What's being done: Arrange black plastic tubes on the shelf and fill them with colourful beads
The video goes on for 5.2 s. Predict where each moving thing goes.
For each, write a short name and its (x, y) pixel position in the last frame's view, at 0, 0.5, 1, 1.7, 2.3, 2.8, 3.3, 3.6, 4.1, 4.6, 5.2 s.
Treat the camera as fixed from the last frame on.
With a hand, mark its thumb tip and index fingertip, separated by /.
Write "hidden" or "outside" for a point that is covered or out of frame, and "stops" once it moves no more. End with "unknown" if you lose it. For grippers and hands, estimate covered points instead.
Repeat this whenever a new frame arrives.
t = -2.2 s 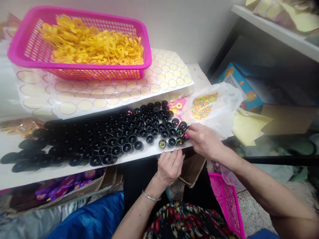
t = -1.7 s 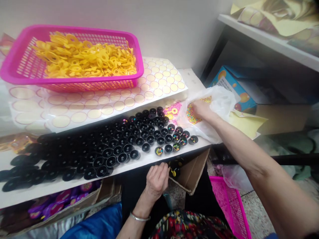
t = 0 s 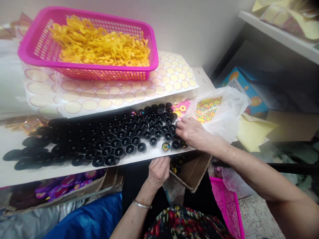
small pink scoop: (177, 127) (182, 125) (187, 122) (194, 118) (177, 128) (174, 128) (189, 118) (207, 107) (202, 107) (190, 131) (173, 137)
right hand: (181, 134)/(181, 135) (187, 128)/(184, 129) (202, 109)/(198, 108) (193, 122)/(193, 119) (179, 129)/(179, 131) (178, 130)/(178, 131) (188, 119)/(187, 121) (209, 109)/(207, 110) (201, 109)/(201, 108) (189, 136)/(190, 131) (176, 139)/(175, 141)

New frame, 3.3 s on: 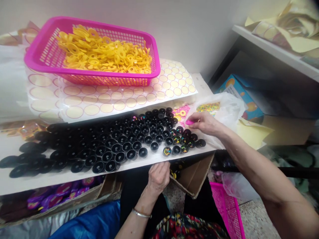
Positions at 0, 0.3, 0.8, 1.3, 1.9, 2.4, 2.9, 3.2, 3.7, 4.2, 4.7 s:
small pink scoop: (189, 123) (206, 111) (201, 111) (191, 136) (174, 142) (172, 142) (194, 121) (199, 117) (206, 110) (186, 117) (178, 120)
left hand: (167, 166)/(170, 162) (167, 165)/(170, 161) (167, 165)/(171, 161) (167, 167)/(171, 163) (166, 167)/(170, 164) (166, 167)/(169, 163) (166, 166)/(168, 162) (165, 164)/(168, 160) (166, 165)/(169, 160) (166, 167)/(168, 163) (171, 122)/(173, 121)
right hand: (189, 124)/(188, 126) (208, 114)/(206, 114) (201, 114)/(200, 113) (191, 141)/(191, 136) (177, 144)/(176, 146) (176, 145)/(176, 146) (194, 123)/(192, 123) (204, 110)/(202, 109) (203, 113)/(203, 111) (183, 121)/(183, 121) (180, 121)/(178, 121)

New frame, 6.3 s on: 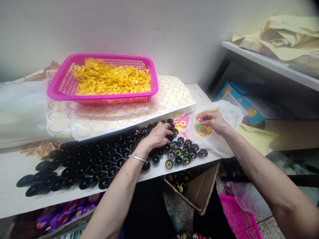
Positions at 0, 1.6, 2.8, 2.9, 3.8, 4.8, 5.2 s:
small pink scoop: (201, 119) hidden (177, 125) (177, 124) (204, 115) (179, 119) (173, 120)
left hand: (169, 142)/(172, 138) (166, 134)/(169, 130) (172, 129)/(173, 127) (172, 129)/(173, 127) (171, 125)/(171, 124) stops

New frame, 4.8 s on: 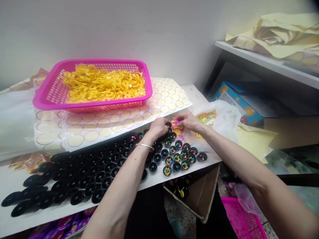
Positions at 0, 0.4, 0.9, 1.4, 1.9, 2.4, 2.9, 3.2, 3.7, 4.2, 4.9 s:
small pink scoop: (176, 122) (170, 124) (170, 123) (185, 121) (198, 119) (195, 119) (198, 121) (185, 118) (167, 124) hidden hidden
left hand: (168, 127)/(169, 127) (168, 128)/(170, 126) (169, 127)/(169, 128) (158, 128)/(161, 128) (160, 130)/(163, 129) (161, 130)/(163, 129) (161, 130)/(163, 129) (161, 130)/(163, 129) (162, 131)/(164, 129) (161, 131)/(163, 129) (160, 133)/(160, 133)
right hand: (176, 125)/(176, 124) (173, 125)/(171, 125) (172, 124)/(172, 125) (202, 119)/(201, 119) (196, 121)/(197, 120) (195, 122)/(196, 121) (197, 124)/(198, 123) (186, 122)/(185, 120) (169, 126)/(167, 127) (167, 127)/(164, 127) (201, 125)/(199, 125)

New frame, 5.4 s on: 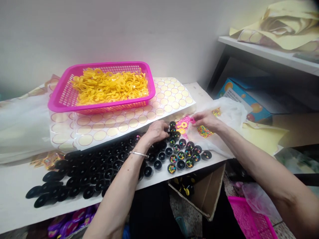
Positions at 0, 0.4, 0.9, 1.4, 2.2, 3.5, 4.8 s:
small pink scoop: (192, 120) (174, 130) (188, 134) (208, 139) (229, 177) (196, 145) hidden
left hand: (168, 136)/(170, 132) (170, 138)/(170, 133) (170, 139)/(170, 133) (163, 132)/(164, 130) (163, 130)/(163, 130) (172, 151)/(174, 143) (165, 134)/(165, 131)
right hand: (192, 124)/(191, 122) (176, 131)/(175, 133) (173, 132)/(173, 133) (208, 142)/(206, 141) (230, 184)/(228, 177) (196, 150)/(194, 145) unknown

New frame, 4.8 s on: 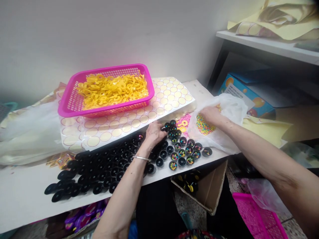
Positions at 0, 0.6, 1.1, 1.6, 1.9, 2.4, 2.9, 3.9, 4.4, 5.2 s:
small pink scoop: hidden (204, 117) (173, 125) (183, 121) (189, 119) (201, 119) (181, 118) (162, 123) (179, 122) (202, 119)
left hand: (165, 133)/(166, 130) (163, 132)/(166, 130) (165, 133)/(165, 130) (165, 134)/(166, 132) (162, 133)/(164, 131) (155, 133)/(158, 130) (156, 132)/(158, 131) (156, 133)/(158, 132) (154, 136)/(158, 135) (157, 136)/(158, 134)

